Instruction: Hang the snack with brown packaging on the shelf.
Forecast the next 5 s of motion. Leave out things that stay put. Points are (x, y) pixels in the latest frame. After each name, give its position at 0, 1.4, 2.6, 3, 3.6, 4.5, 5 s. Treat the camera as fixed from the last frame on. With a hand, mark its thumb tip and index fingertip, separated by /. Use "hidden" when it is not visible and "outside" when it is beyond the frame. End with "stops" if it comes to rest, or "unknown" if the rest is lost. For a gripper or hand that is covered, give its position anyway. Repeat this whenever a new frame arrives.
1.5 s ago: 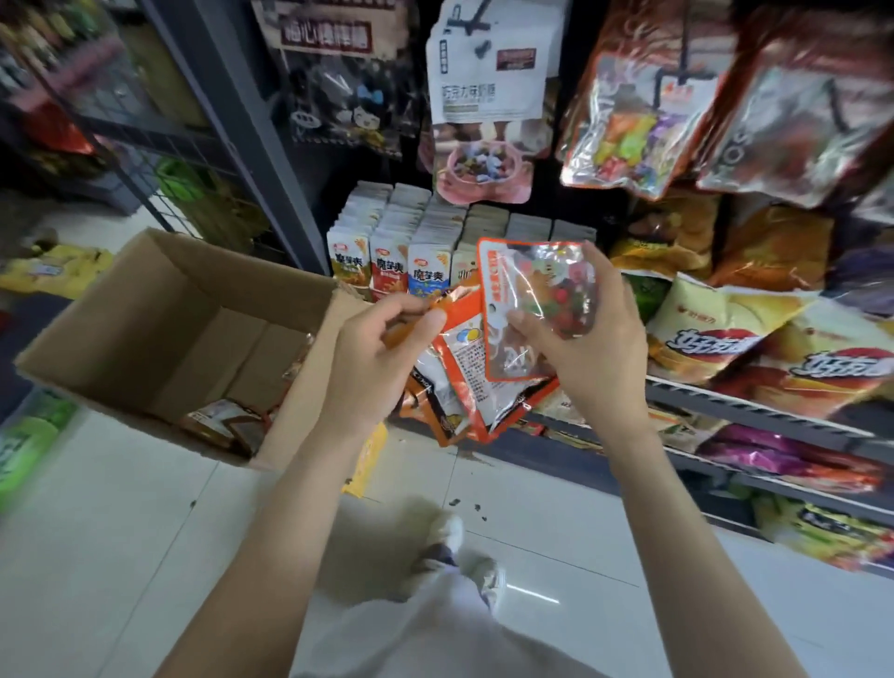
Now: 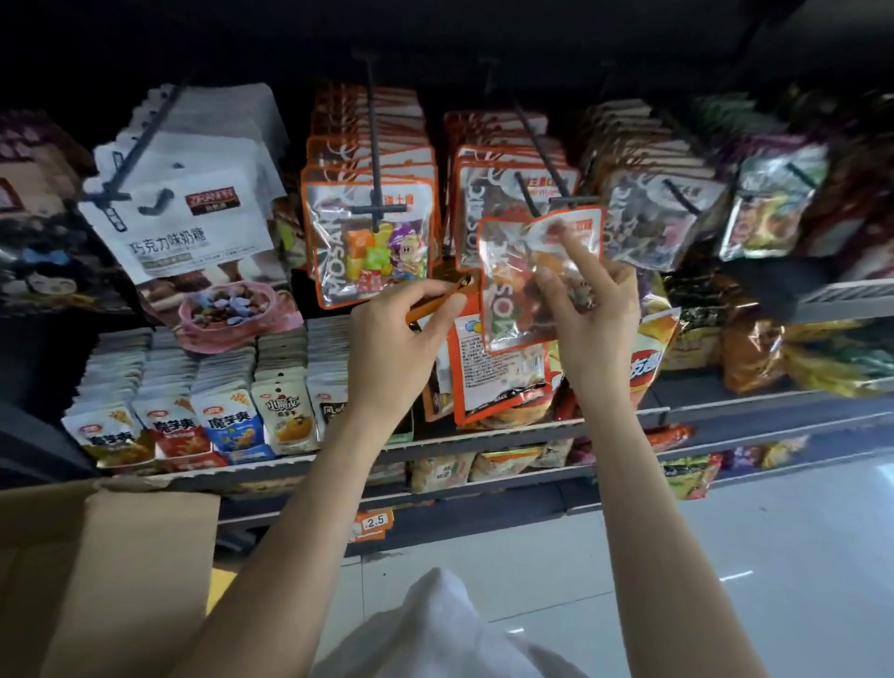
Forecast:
red-edged fruit gummy packet: (539, 277) (522, 216) (522, 216) (522, 216) hidden hidden hidden
red-edged jelly bean packet: (497, 366) (472, 385) (515, 335) (537, 275) (527, 254) (515, 225) (515, 225)
brown-edged stone candy packet: (437, 370) (407, 405) (463, 375) (471, 323) (471, 309) (454, 372) (527, 347)
brown-edged stone candy packet: hidden (402, 334) hidden hidden hidden (456, 300) (417, 372)
left hand: (459, 291)/(455, 284) (409, 341)/(404, 336) (485, 309)/(472, 287) (489, 257)/(479, 249) (471, 242)/(461, 238) (423, 330)/(411, 295) (392, 342)/(375, 310)
right hand: (546, 267)/(570, 220) (474, 381)/(492, 354) (537, 327)/(549, 267) (560, 267)/(583, 209) (554, 230)/(559, 209) (477, 379)/(492, 343) (540, 374)/(560, 352)

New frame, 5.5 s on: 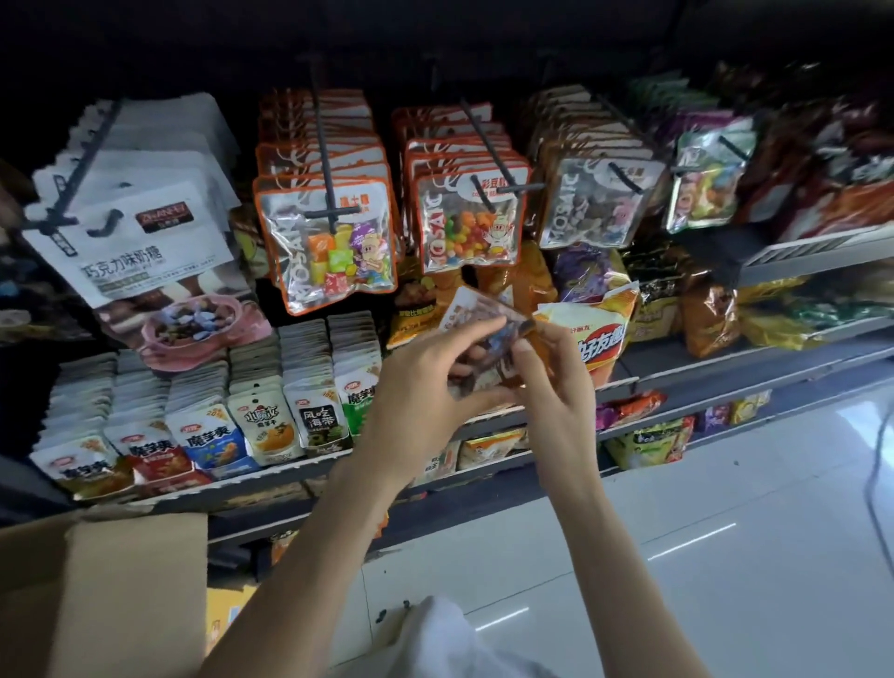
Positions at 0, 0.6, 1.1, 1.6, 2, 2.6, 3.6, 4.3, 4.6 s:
brown-edged stone candy packet: (489, 338) (625, 292) (642, 231) (609, 193) (612, 189) (612, 189) hidden hidden hidden
brown-edged stone candy packet: (472, 359) (561, 351) (602, 303) (568, 299) (578, 289) (645, 292) (602, 199) (591, 185) (591, 185)
left hand: (519, 393)/(505, 310) (575, 270)/(567, 261) (601, 219)/(594, 222) (560, 261)/(558, 250) (552, 251)/(553, 239) (673, 348)/(671, 333) (594, 240)/(572, 167) (600, 251)/(592, 209) (419, 416)/(420, 389)
right hand: (518, 341)/(513, 327) (633, 292)/(663, 251) (651, 230)/(656, 190) (612, 194)/(609, 182) (632, 215)/(631, 187) (664, 273)/(655, 265) (604, 218)/(622, 176) (659, 242)/(650, 226) (499, 381)/(491, 372)

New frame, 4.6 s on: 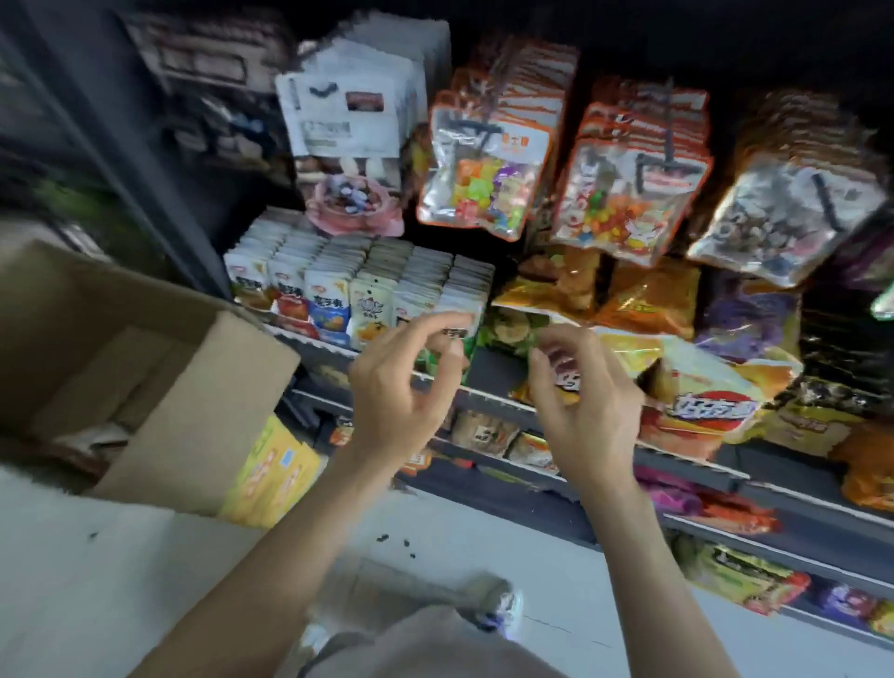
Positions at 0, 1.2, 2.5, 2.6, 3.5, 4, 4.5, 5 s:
brown-edged stone candy packet: hidden hidden (172, 385) (164, 379) (57, 349) (300, 462) (464, 385) (657, 270)
red-edged jelly bean packet: hidden hidden (190, 356) (183, 350) (53, 308) (287, 415) (401, 351) (520, 298)
left hand: (452, 331)/(467, 312) (76, 364)/(94, 347) (166, 394)/(180, 342) (159, 387)/(173, 337) outside/(50, 274) (217, 472)/(230, 408) (425, 386)/(418, 320) (515, 316)/(508, 239)
right hand: (544, 345)/(542, 337) (152, 365)/(178, 349) (160, 397)/(192, 358) (154, 390)/(186, 353) (87, 362)/(99, 353) (311, 463)/(340, 414) (484, 403)/(553, 356) (665, 288)/(729, 235)

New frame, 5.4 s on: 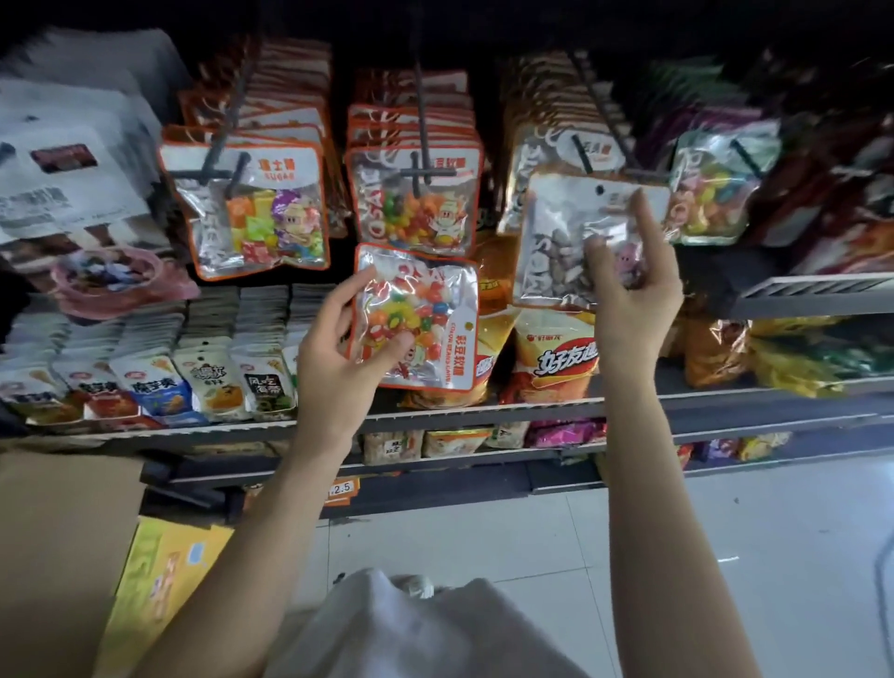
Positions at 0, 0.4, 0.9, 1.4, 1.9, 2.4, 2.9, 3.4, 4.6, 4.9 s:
brown-edged stone candy packet: (588, 242) (591, 237) (570, 190) (569, 182) stops
red-edged jelly bean packet: (413, 319) (429, 304) (423, 300) (431, 283) (421, 245) (421, 176) stops
left hand: (413, 341)/(379, 273) (429, 323)/(395, 259) (424, 321)/(385, 252) (413, 320)/(331, 251) (411, 259)/(357, 178) (392, 218)/(352, 124) (375, 277)/(357, 204) outside outside outside
right hand: (597, 238)/(636, 197) (602, 234)/(634, 190) (577, 200)/(590, 176) (471, 291)/(471, 279) (461, 220)/(448, 186) (439, 212)/(442, 129) (424, 270)/(426, 242) outside/(32, 652) outside outside

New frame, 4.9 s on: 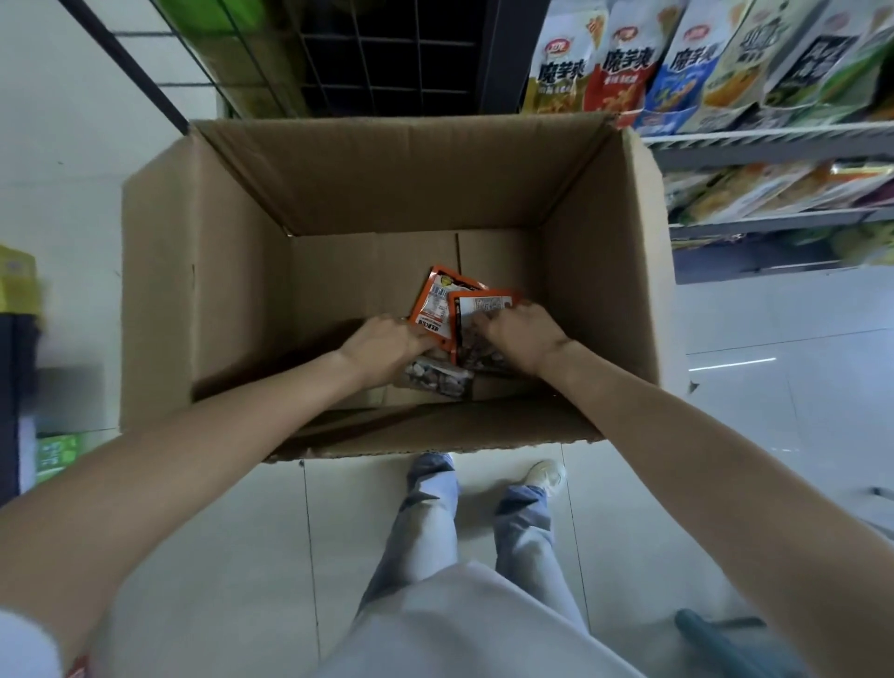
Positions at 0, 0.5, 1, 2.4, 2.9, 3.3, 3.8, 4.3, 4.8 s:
brown-edged stone candy packet: hidden (474, 325) outside outside outside outside hidden hidden hidden
brown-edged stone candy packet: hidden (404, 321) (540, 183) outside outside outside outside outside outside
brown-edged stone candy packet: hidden (386, 299) (488, 113) outside outside outside outside outside outside
left hand: (417, 353)/(437, 339) (390, 301)/(390, 292) (471, 145)/(489, 131) outside outside outside outside outside outside
right hand: (490, 336)/(476, 313) (480, 294)/(467, 268) (840, 126)/(857, 126) outside outside outside outside outside outside

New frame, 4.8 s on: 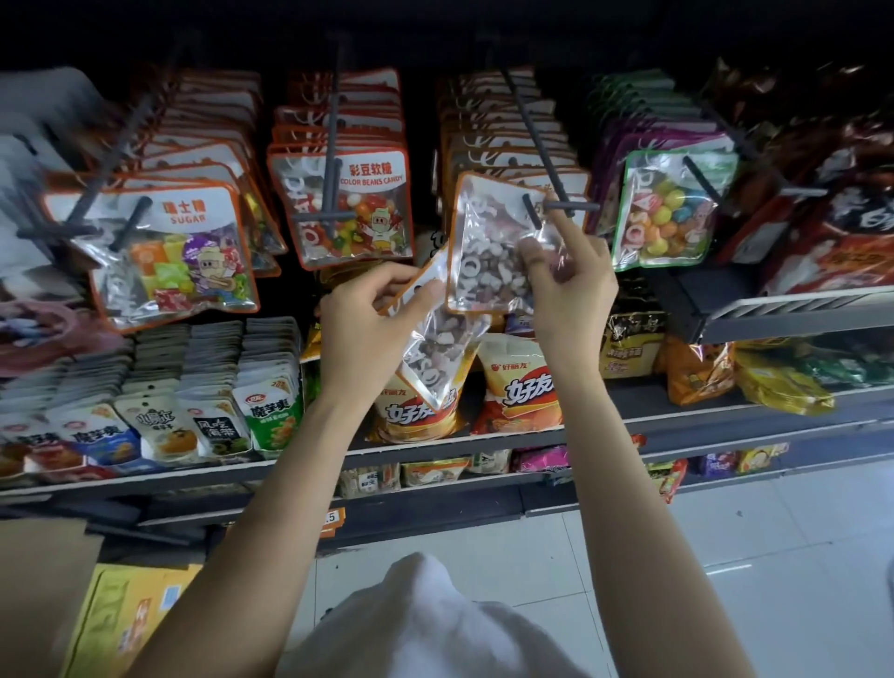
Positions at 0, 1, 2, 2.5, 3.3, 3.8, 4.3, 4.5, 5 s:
brown-edged stone candy packet: (510, 245) (515, 193) hidden hidden hidden hidden hidden hidden hidden
brown-edged stone candy packet: (436, 335) (533, 281) (527, 222) (513, 255) hidden hidden hidden hidden hidden
red-edged candy packet: outside outside outside outside outside outside (3, 660) outside outside
left hand: (436, 279)/(430, 277) (507, 265)/(501, 217) (495, 266)/(482, 204) (348, 355)/(343, 324) outside outside outside outside outside
right hand: (529, 239)/(548, 204) (564, 259)/(587, 229) (520, 249)/(554, 197) (404, 362)/(405, 341) outside outside outside outside outside

